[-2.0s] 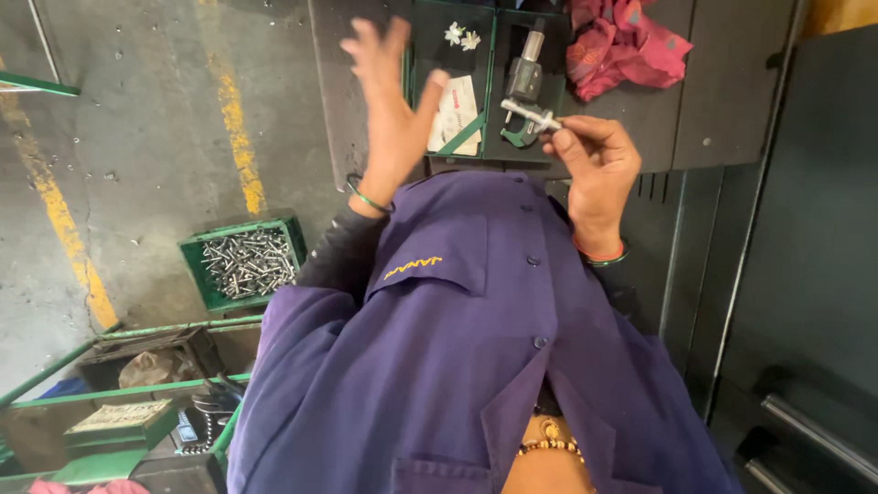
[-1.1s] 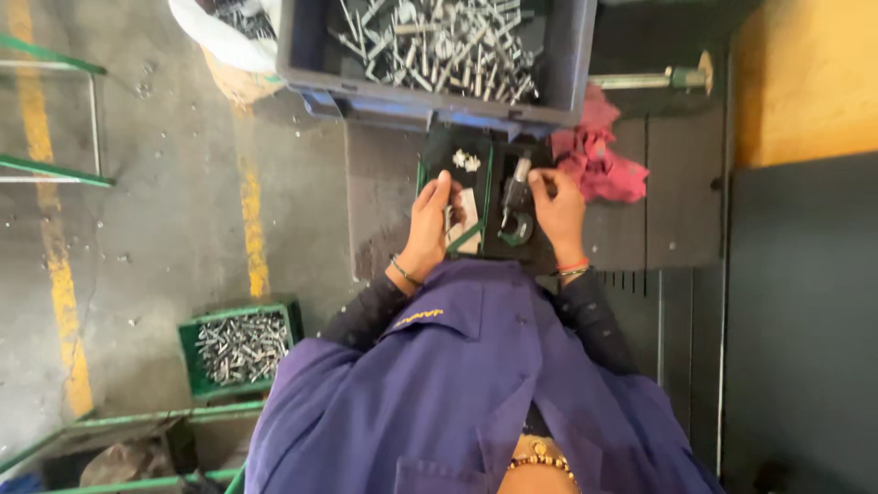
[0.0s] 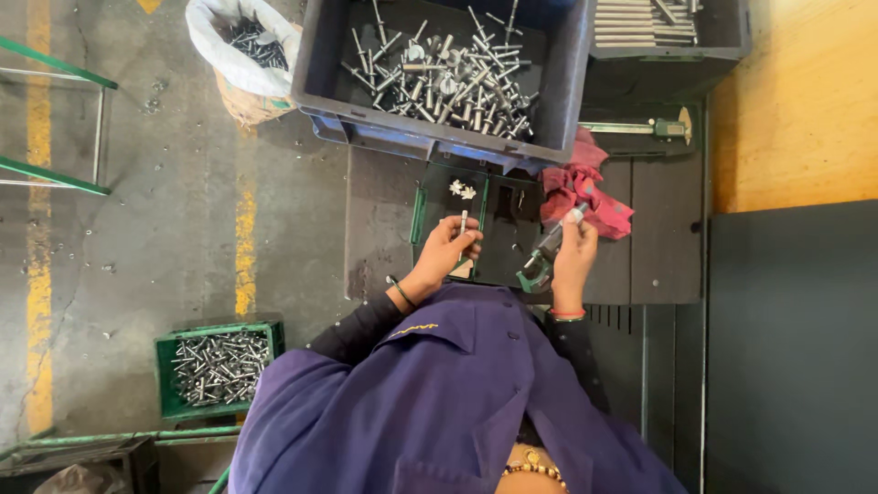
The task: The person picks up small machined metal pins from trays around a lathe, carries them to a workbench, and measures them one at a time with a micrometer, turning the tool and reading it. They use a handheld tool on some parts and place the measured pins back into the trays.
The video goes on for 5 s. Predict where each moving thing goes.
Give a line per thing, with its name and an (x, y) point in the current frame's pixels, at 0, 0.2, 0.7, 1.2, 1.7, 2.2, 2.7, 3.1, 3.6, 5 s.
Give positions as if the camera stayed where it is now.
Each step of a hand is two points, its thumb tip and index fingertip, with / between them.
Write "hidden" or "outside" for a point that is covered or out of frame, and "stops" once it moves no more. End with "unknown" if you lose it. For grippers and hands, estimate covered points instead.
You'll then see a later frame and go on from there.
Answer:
flanged metal pin: (462, 233) (477, 233) hidden hidden hidden hidden (498, 253) (498, 260) (504, 269) (506, 274)
green and grey digital micrometer: (551, 247) (554, 259) (541, 271) (539, 272) (538, 273) (537, 274) (542, 280) (552, 277) stops
left hand: (473, 231)/(476, 221) (485, 236)/(489, 232) (492, 242)/(485, 260) (495, 252)/(489, 260) (499, 254)/(493, 266) (500, 255)/(494, 265) (498, 270)/(507, 249) (501, 272)/(508, 257) (505, 278)/(505, 263) (508, 281)/(504, 263)
right hand: (574, 211)/(569, 216) (584, 226)/(566, 233) (567, 244)/(547, 250) (564, 242)/(546, 248) (564, 244)/(545, 247) (563, 244)/(544, 246) (570, 253)/(549, 254) (581, 251)/(561, 252) (573, 247)/(552, 251) (577, 256)/(557, 254)

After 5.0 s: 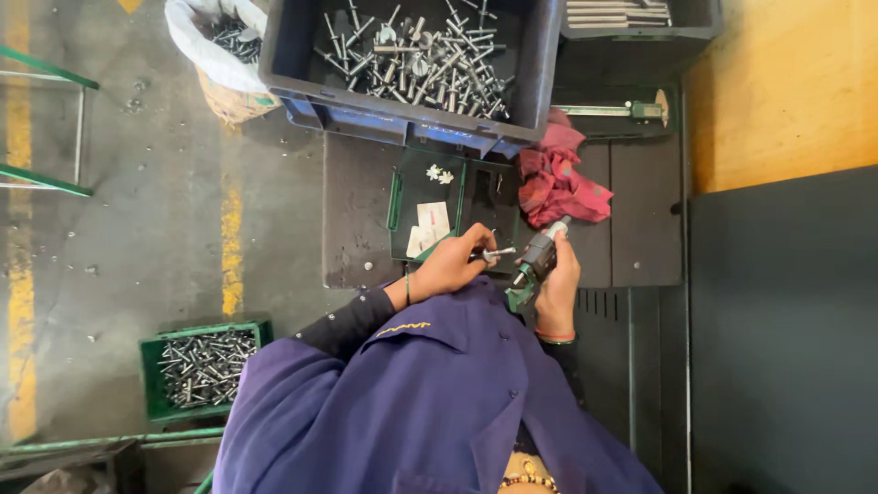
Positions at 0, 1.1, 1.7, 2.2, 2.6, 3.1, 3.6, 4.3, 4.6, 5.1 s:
flanged metal pin: (491, 254) (479, 260) (481, 243) (485, 244) (497, 258) (509, 243) (519, 257) (518, 253) (517, 244) (512, 253)
green and grey digital micrometer: (536, 261) (525, 262) (528, 255) (544, 212) (537, 221) (550, 203) (554, 216) (548, 215) (546, 208) (542, 219)
left hand: (493, 262)/(489, 243) (477, 268)/(479, 247) (482, 258)/(483, 238) (481, 253)/(495, 235) (487, 263)/(507, 246) (498, 248)/(517, 229) (498, 257)/(527, 238) (497, 252)/(525, 234) (498, 244)/(522, 229) (495, 252)/(517, 238)
right hand: (564, 234)/(544, 234) (551, 233)/(532, 235) (552, 228)/(534, 228) (572, 182)/(557, 181) (565, 192)/(550, 195) (586, 169)/(571, 166) (588, 184)/(571, 177) (588, 182)/(569, 172) (582, 174)/(570, 165) (579, 184)/(566, 173)

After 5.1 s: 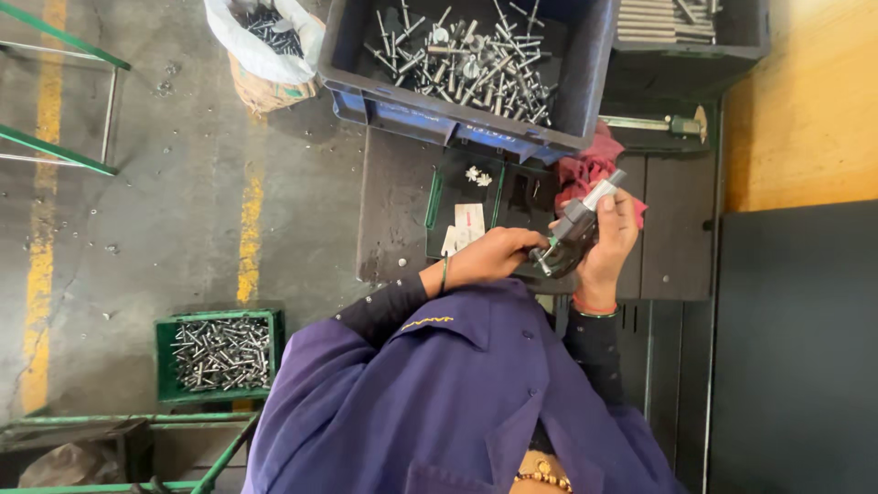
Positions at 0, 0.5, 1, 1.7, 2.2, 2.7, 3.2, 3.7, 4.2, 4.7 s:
right hand: (613, 198)/(600, 187) (593, 199)/(588, 193) (603, 202)/(582, 190) (600, 198)/(580, 191) (599, 197)/(578, 192) (596, 197)/(581, 196) (593, 198)/(578, 196) (594, 200)/(580, 198) stops

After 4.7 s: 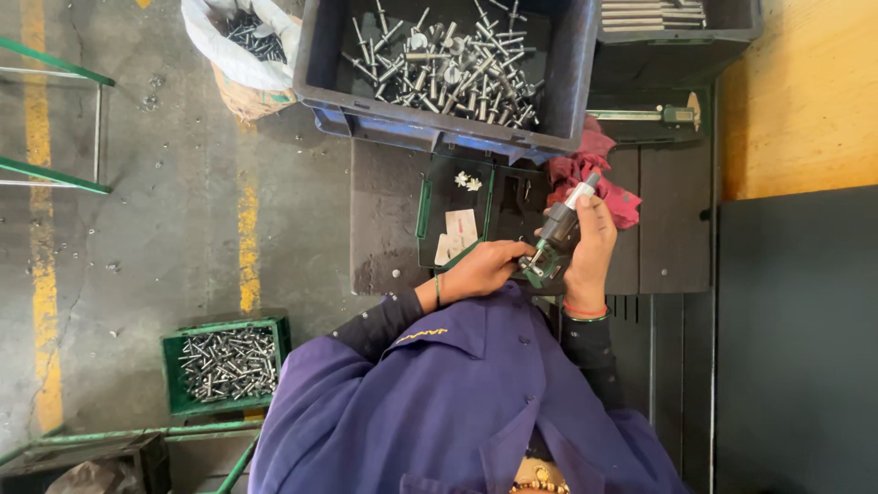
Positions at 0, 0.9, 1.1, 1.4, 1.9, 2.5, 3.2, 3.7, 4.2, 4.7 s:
flanged metal pin: (530, 265) (526, 264) (525, 265) (523, 264) (528, 251) (557, 237) (556, 265) (552, 266) (549, 266) (542, 267)
green and grey digital micrometer: (558, 229) (557, 230) (555, 232) (554, 232) (561, 215) (601, 193) (601, 221) (597, 223) (592, 224) (582, 228)
left hand: (515, 267)/(535, 252) (513, 267)/(533, 253) (511, 266)/(532, 253) (510, 266)/(531, 254) (508, 247)/(535, 236) (527, 227)/(559, 209) (521, 249)/(560, 237) (520, 248)/(555, 239) stops
right hand: (587, 199)/(572, 197) (585, 200)/(570, 198) (584, 201)/(569, 202) (584, 202)/(567, 201) (598, 185)/(578, 180) (652, 159)/(636, 155) (650, 186)/(641, 188) (644, 187)/(639, 191) (633, 191)/(633, 186) (621, 196)/(624, 189)

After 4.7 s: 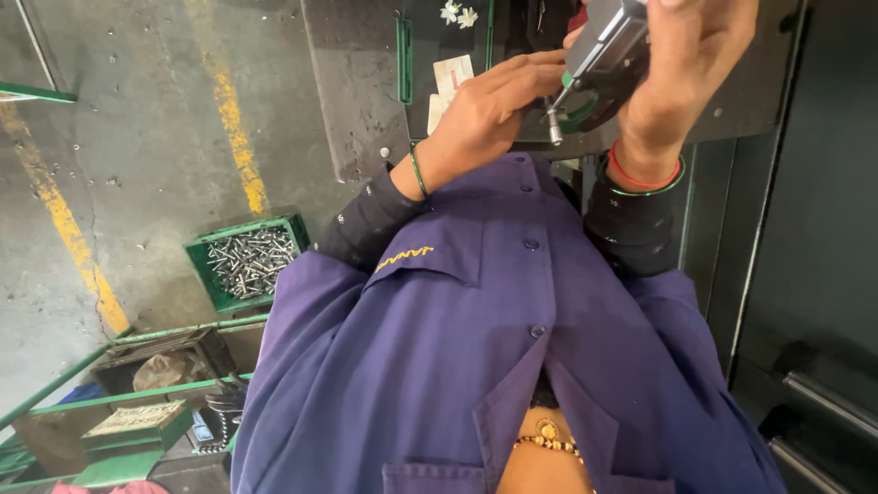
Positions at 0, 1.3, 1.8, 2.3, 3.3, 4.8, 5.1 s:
green and grey digital micrometer: (605, 54) (595, 48) (591, 49) (595, 50) (596, 52) (585, 56) (585, 54)

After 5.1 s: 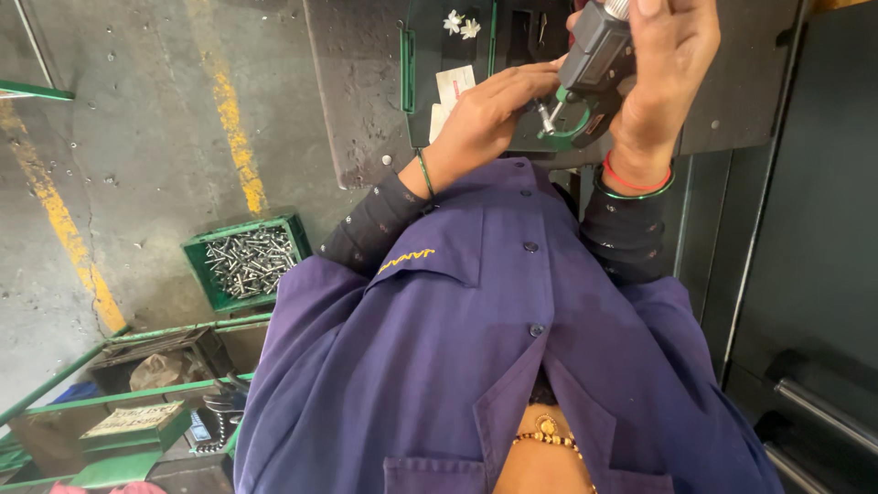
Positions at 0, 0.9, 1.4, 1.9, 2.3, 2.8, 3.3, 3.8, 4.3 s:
flanged metal pin: (545, 117) (546, 121) (546, 121) (545, 119) (517, 91) outside hidden hidden hidden
green and grey digital micrometer: (595, 55) (593, 60) (590, 61) (589, 57) (599, 70) (538, 89) (520, 91) stops
left hand: (516, 104)/(553, 82) (518, 106)/(555, 85) (518, 108)/(556, 85) (526, 108)/(554, 84) (498, 96)/(529, 62) outside outside outside (451, 38)/(349, 30)
right hand: outside outside outside outside (653, 18)/(620, 16) (549, 48)/(549, 42) (592, 79)/(714, 55) (590, 146)/(705, 142) (622, 220)/(733, 247)

